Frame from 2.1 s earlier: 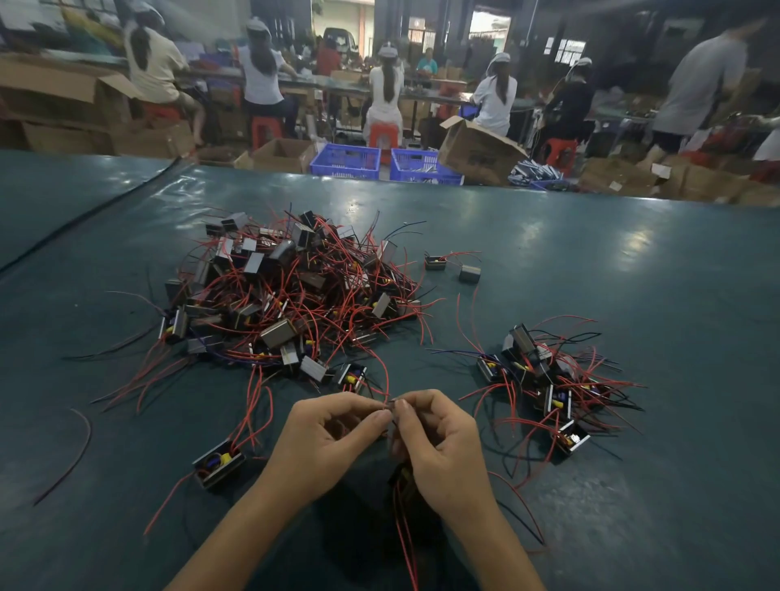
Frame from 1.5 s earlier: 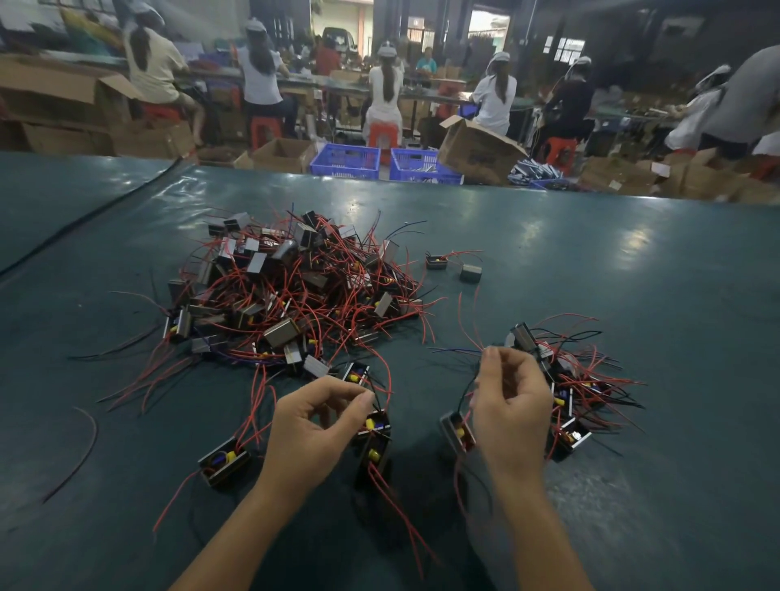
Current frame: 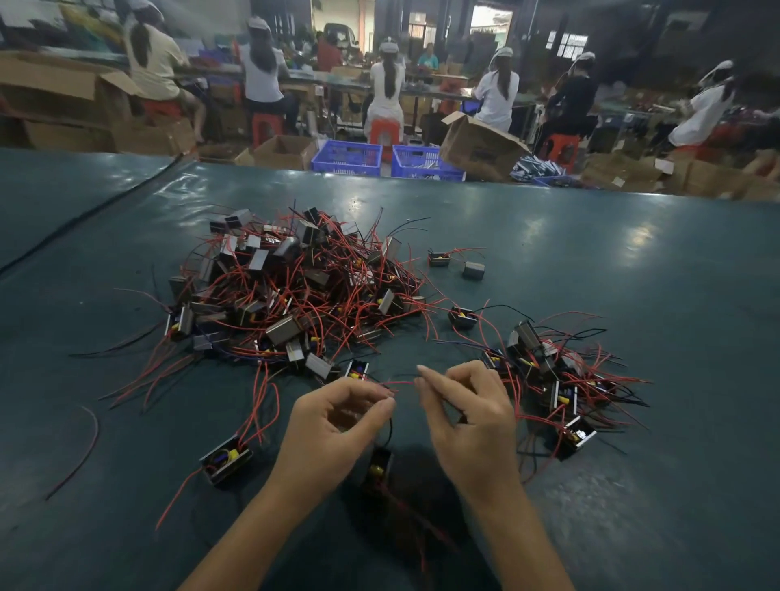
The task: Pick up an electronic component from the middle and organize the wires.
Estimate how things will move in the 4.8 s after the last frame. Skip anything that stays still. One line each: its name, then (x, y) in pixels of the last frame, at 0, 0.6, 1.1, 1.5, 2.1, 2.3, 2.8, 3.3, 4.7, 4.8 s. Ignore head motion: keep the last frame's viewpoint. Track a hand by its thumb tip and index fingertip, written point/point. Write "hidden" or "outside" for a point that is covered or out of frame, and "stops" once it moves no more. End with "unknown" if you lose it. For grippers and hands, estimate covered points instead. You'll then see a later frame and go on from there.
bunch of black modules with joined wires: (379, 469) (371, 459) (381, 466) (385, 469) (387, 472) (386, 470) (384, 468) (397, 485) stops
left hand: (392, 400)/(392, 405) (386, 397)/(387, 393) (385, 397)/(386, 389) (386, 401)/(391, 387) (387, 398)/(393, 394) (383, 394)/(387, 390) (379, 394)/(379, 402) (377, 403)/(371, 419) (386, 415)/(388, 400) (380, 408)/(380, 403)
right hand: (424, 377)/(422, 363) (395, 393)/(383, 379) (394, 393)/(382, 392) (394, 397)/(382, 397) (395, 401)/(383, 401) (383, 404)/(377, 397) (380, 407)/(369, 399) (381, 404)/(374, 404) (390, 405)/(378, 416) (388, 406)/(378, 414)

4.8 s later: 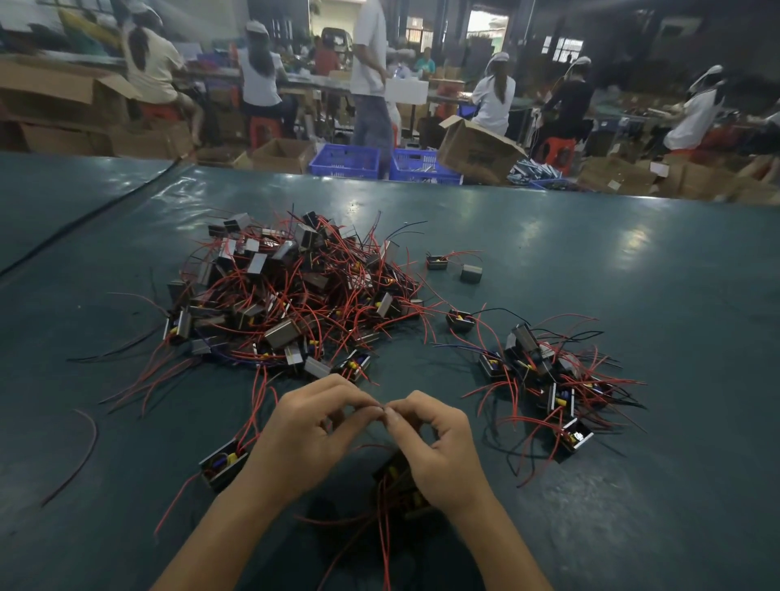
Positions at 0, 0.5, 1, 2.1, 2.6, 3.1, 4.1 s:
bunch of black modules with joined wires: (400, 485) (405, 474) (406, 479) (399, 467) (395, 470) stops
left hand: (379, 411)/(379, 407) (379, 385)/(376, 398) (413, 440)/(413, 422) (387, 427)/(384, 418) (381, 424)/(390, 412) (378, 420)/(376, 420) (374, 411)/(381, 425)
right hand: (387, 409)/(377, 418) (411, 388)/(405, 382) (406, 407)/(399, 398) (392, 408)/(386, 406) (387, 408)/(380, 409) (386, 411)/(382, 411) (388, 413)/(386, 413)

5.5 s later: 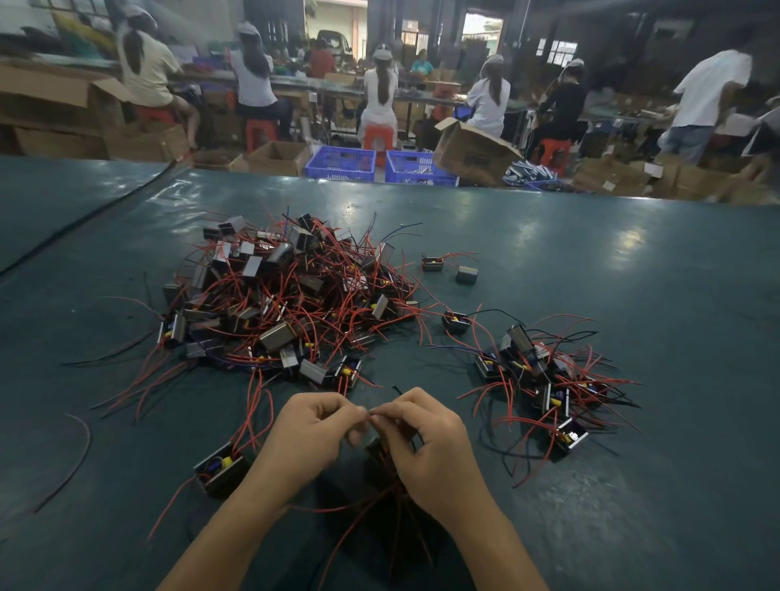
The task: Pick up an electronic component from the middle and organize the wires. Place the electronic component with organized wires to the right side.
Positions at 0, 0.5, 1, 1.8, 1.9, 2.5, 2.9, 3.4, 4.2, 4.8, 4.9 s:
bunch of black modules with joined wires: (385, 465) (391, 466) (390, 478) (390, 467) (391, 469) (389, 470) (445, 397) (526, 343) (530, 354) stops
left hand: (358, 406)/(364, 434) (390, 422)/(383, 408) (374, 412)/(365, 419) (390, 410)/(389, 404) (381, 410)/(379, 406) (368, 399)/(369, 436) (310, 358)/(338, 392) (316, 365)/(344, 400) (349, 404)/(333, 363) (329, 398)/(328, 387) (327, 389)/(329, 384)
right hand: (375, 411)/(371, 409) (389, 407)/(383, 411) (377, 415)/(376, 420) (388, 404)/(383, 407) (386, 404)/(382, 406) (383, 406)/(384, 407) (465, 343)/(460, 350) (585, 301)/(579, 310) (403, 372)/(404, 364) (347, 385)/(352, 364) (355, 383)/(361, 371)

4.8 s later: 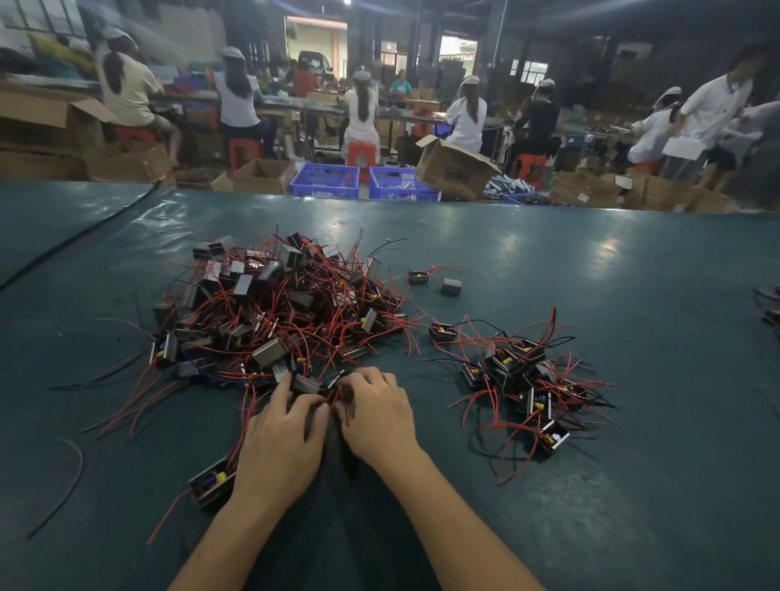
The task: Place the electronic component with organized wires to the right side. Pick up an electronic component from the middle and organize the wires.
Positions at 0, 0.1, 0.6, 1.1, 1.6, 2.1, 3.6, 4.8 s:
grey-cased module with red and black wires: (338, 386) (344, 390) (349, 405) (356, 424) (379, 432) (350, 481) (356, 475) (371, 483)
grey-cased module with red and black wires: (307, 385) (307, 385) (339, 387) stops
left hand: (323, 411)/(321, 400) (321, 402)/(322, 397) (358, 422)/(349, 381) (325, 395)/(350, 409) (232, 382)/(352, 386) (366, 419)/(372, 408) (329, 391)/(336, 387) (343, 400)/(344, 405)
right hand: (339, 398)/(344, 377) (348, 395)/(353, 383) (392, 403)/(395, 389) (384, 400)/(378, 420) (399, 392)/(389, 389) (351, 430)/(345, 434) (361, 417)/(356, 418) (360, 418)/(354, 426)

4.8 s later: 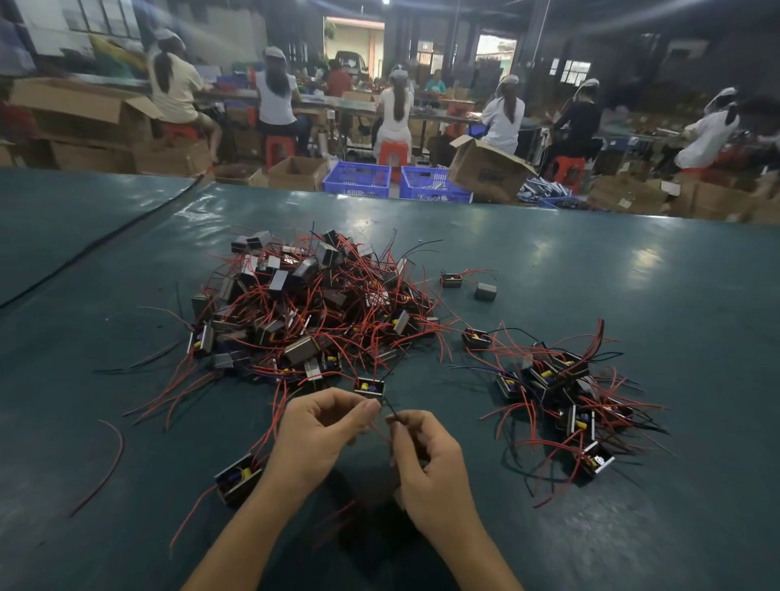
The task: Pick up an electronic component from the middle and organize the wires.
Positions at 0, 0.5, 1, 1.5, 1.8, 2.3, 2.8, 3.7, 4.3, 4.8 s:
grey-cased module with red and black wires: (403, 496) (410, 488) hidden hidden hidden hidden hidden (451, 496) (430, 510) (424, 515)
grey-cased module with red and black wires: (369, 389) (369, 389) (369, 389) (369, 389) (369, 389) (369, 389) (369, 389) (388, 426) (403, 457) (396, 454)
left hand: (376, 406)/(377, 411) (370, 401)/(370, 418) (391, 418)/(389, 403) (385, 422)/(387, 418) (386, 427)/(381, 435) (382, 424)/(377, 424) (391, 395)/(388, 404) (399, 382)/(405, 383) (408, 420)/(411, 407) (395, 413)/(398, 403)
right hand: (392, 425)/(385, 433) (401, 420)/(392, 422) (396, 426)/(385, 426) (398, 428)/(388, 435) (398, 429)/(389, 437) (396, 432)/(387, 439) (410, 420)/(403, 435) (430, 406)/(422, 402) (412, 421)/(403, 418) (405, 420)/(393, 419)

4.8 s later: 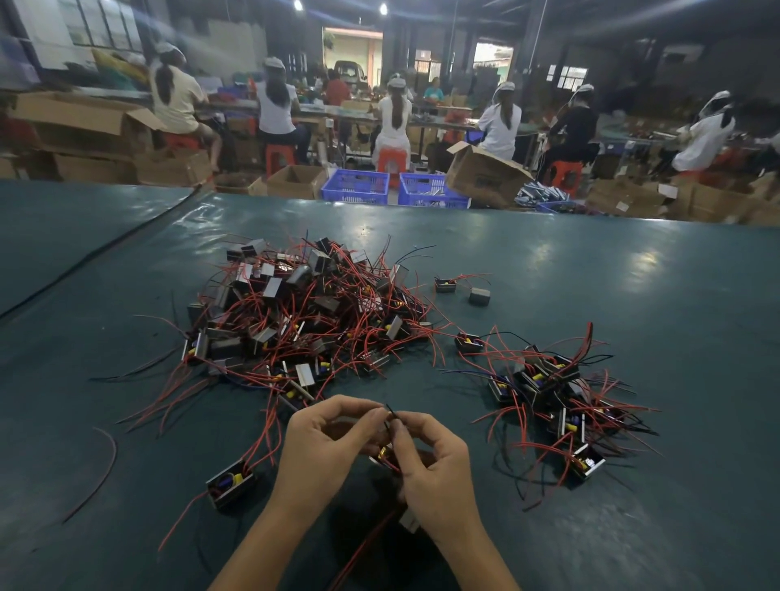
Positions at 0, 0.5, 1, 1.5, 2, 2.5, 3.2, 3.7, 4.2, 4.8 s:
grey-cased module with red and black wires: (412, 518) (425, 524) (423, 519) (416, 513) (420, 516) (418, 517) (419, 512) (421, 508) (424, 510) (427, 512)
grey-cased module with red and black wires: (385, 458) (391, 468) (389, 467) (393, 470) (393, 465) (387, 475) (389, 474) (396, 475) stops
left hand: (383, 416)/(385, 406) (387, 426)/(389, 416) (387, 423)/(386, 414) (400, 431)/(396, 423) (390, 421)/(393, 411) (389, 420)/(388, 413) (382, 420)/(378, 412) (388, 434)/(398, 415) (376, 433)/(373, 448) (392, 438)/(399, 423)
right hand: (394, 424)/(382, 423) (395, 432)/(385, 441) (393, 433)/(382, 432) (404, 418)/(395, 421) (396, 433)/(384, 431) (388, 431)/(381, 433) (385, 435)/(382, 438) (397, 426)/(392, 435) (386, 436)/(387, 441) (395, 433)/(389, 442)

